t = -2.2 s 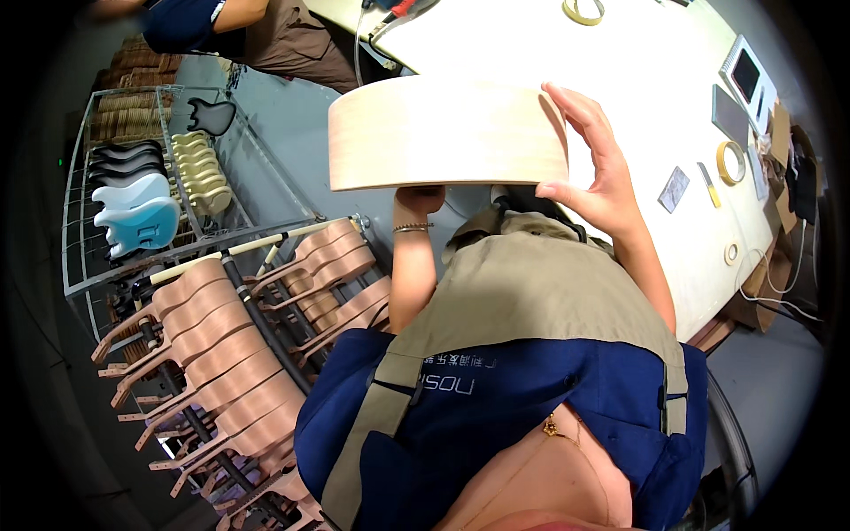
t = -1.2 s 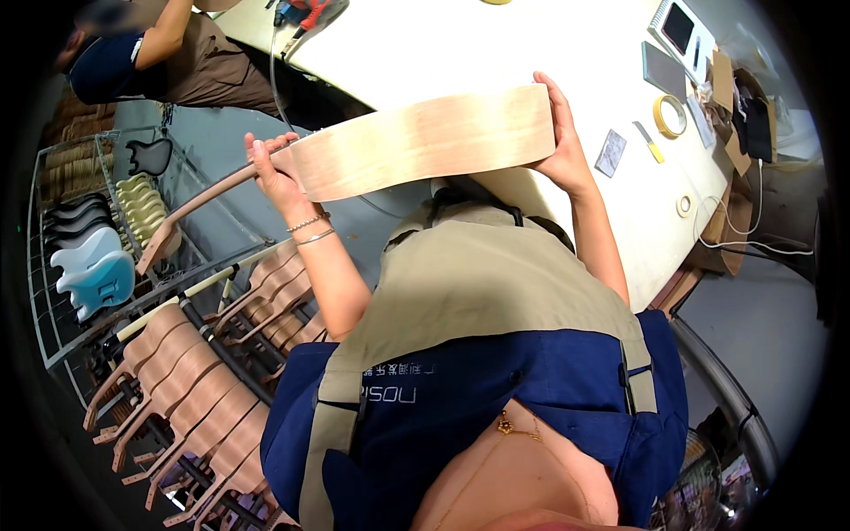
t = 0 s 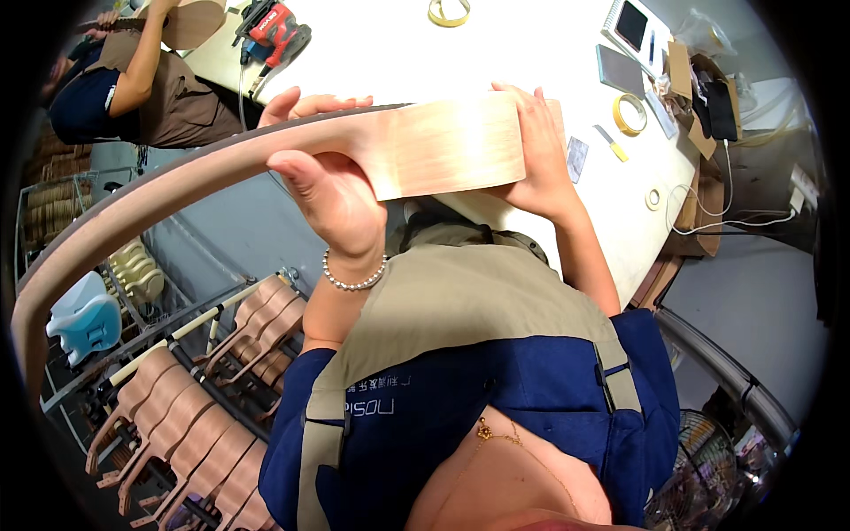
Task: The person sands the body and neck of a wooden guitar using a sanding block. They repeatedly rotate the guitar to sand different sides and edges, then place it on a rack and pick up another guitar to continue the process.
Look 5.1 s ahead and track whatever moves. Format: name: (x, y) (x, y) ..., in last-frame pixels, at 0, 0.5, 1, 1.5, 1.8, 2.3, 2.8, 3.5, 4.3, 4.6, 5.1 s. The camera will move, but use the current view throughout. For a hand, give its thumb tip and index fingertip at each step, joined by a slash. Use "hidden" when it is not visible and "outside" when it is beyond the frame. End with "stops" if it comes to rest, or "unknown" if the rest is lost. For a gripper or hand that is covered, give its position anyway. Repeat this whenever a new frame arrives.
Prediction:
unfinished wooden guitar: (425, 149) (465, 129) (440, 126) (448, 100) (481, 113) (481, 111) (489, 113) (498, 107) (507, 103) (502, 109) (506, 102)
small gray sanding block: (576, 159) (576, 159) (576, 159) (570, 143) (589, 85) (585, 43) (529, 21) outside (519, 27) (509, 41) (516, 34)
left hand: (262, 165)/(289, 86) (336, 106)/(355, 40) (270, 52)/(298, 4) outside outside (477, 24)/outside outside outside outside outside outside
right hand: (471, 180)/(496, 86) (476, 188)/(515, 71) (601, 121)/(589, 98) (556, 150)/(580, 137) (578, 90)/(585, 85) (571, 40)/(573, 25) (513, 34)/(526, 15) outside (514, 32)/(543, 18) (509, 38)/(531, 25) (516, 37)/(539, 23)

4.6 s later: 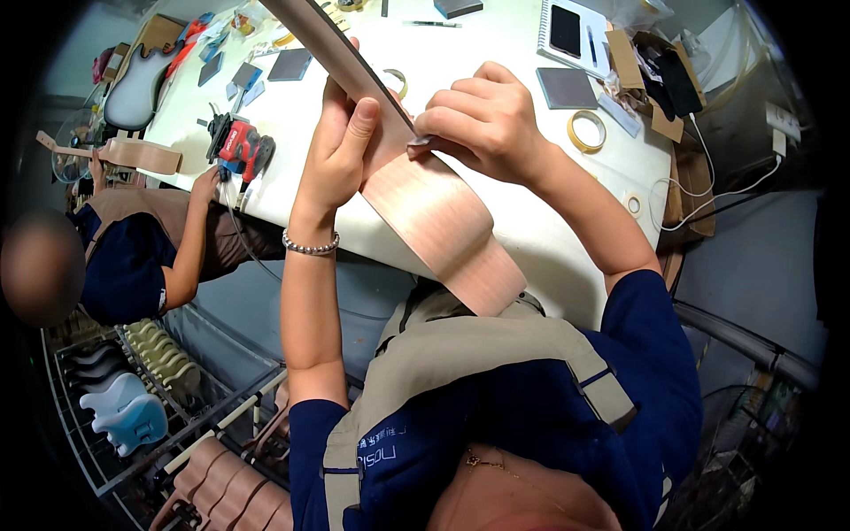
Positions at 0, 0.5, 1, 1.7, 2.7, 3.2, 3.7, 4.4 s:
unfinished wooden guitar: (432, 212) (434, 205) (433, 212) (434, 213) (409, 225) (409, 247) (383, 266) (372, 280)
small gray sanding block: (421, 142) (424, 134) (460, 120) (425, 137) (512, 92) stops
left hand: (368, 100)/(353, 47) (358, 91)/(359, 43) (356, 92)/(357, 41) (348, 87)/(366, 43) (314, 114)/(352, 86) (276, 245)/(284, 218) (279, 350)/(287, 325) (278, 361)/(289, 341)
right hand: (419, 140)/(432, 123) (423, 139)/(436, 120) (456, 119)/(470, 105) (427, 134)/(440, 123) (725, 94)/(732, 96) (662, 161)/(658, 145) (506, 188)/(468, 191) (506, 206)/(453, 205)

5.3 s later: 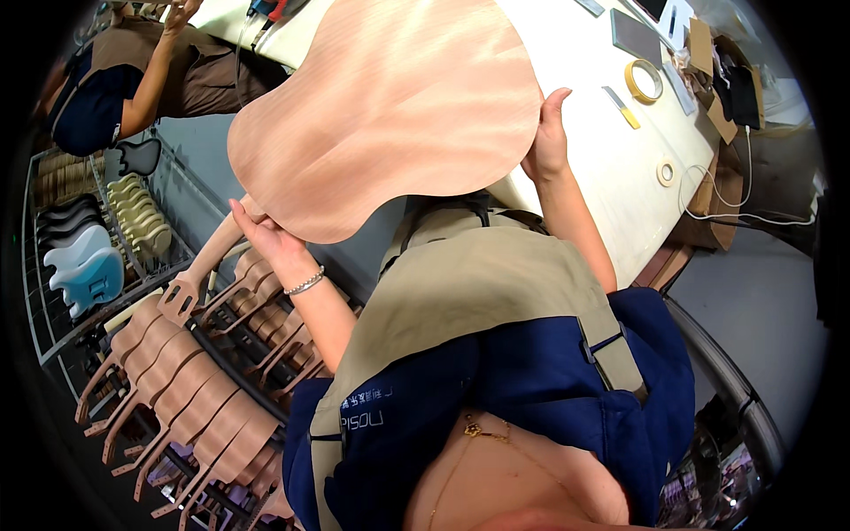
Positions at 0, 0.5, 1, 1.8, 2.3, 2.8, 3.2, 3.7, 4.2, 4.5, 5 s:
unfinished wooden guitar: (372, 119) (384, 122) (380, 108) (406, 111) (409, 100) (403, 88) (402, 84) (407, 80) (384, 97) (386, 104) (386, 147)
left hand: (229, 203)/(256, 184) (215, 210)/(241, 174) (224, 198)/(253, 175) (255, 173)/(257, 146) (261, 167)/(260, 142) (258, 149)/(258, 130) (261, 153)/(261, 133) (266, 152)/(265, 133) (246, 153)/(255, 139) (222, 187)/(232, 158) (215, 166)/(187, 149)
right hand: (572, 87)/(505, 65) (588, 100)/(517, 68) (583, 75)/(508, 54) (462, 135)/(474, 86) (453, 138)/(458, 79) (352, 227)/(313, 115) unknown

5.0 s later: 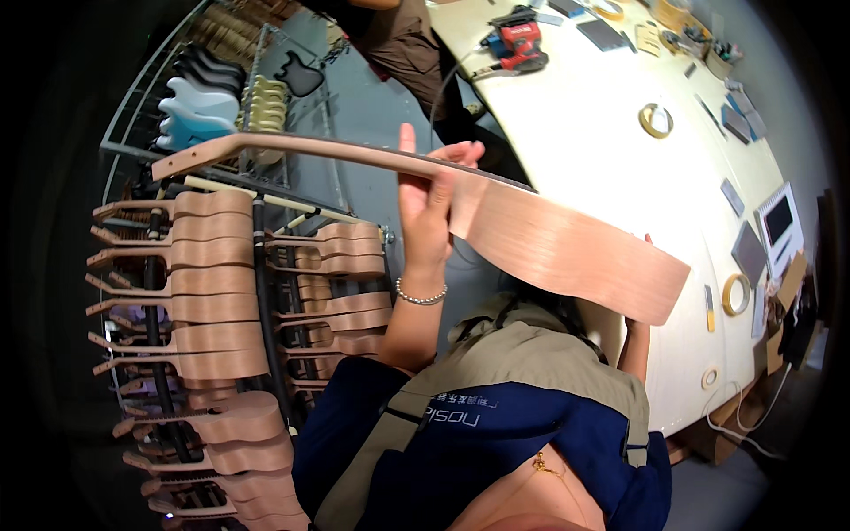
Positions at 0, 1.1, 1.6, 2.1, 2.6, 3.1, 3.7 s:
unfinished wooden guitar: (545, 243) (545, 266) (547, 271) (551, 209) (547, 203) (569, 206) (578, 201)
small gray sanding block: (732, 198) (732, 198) (732, 198) (732, 198) (725, 186) (703, 169) (700, 170)
left hand: (442, 172)/(406, 131) (458, 196)/(455, 142) (446, 207)/(458, 143) (460, 61)/(458, 16) (635, 201)/(632, 198) (628, 210)/(623, 205) (633, 213)/(628, 207)

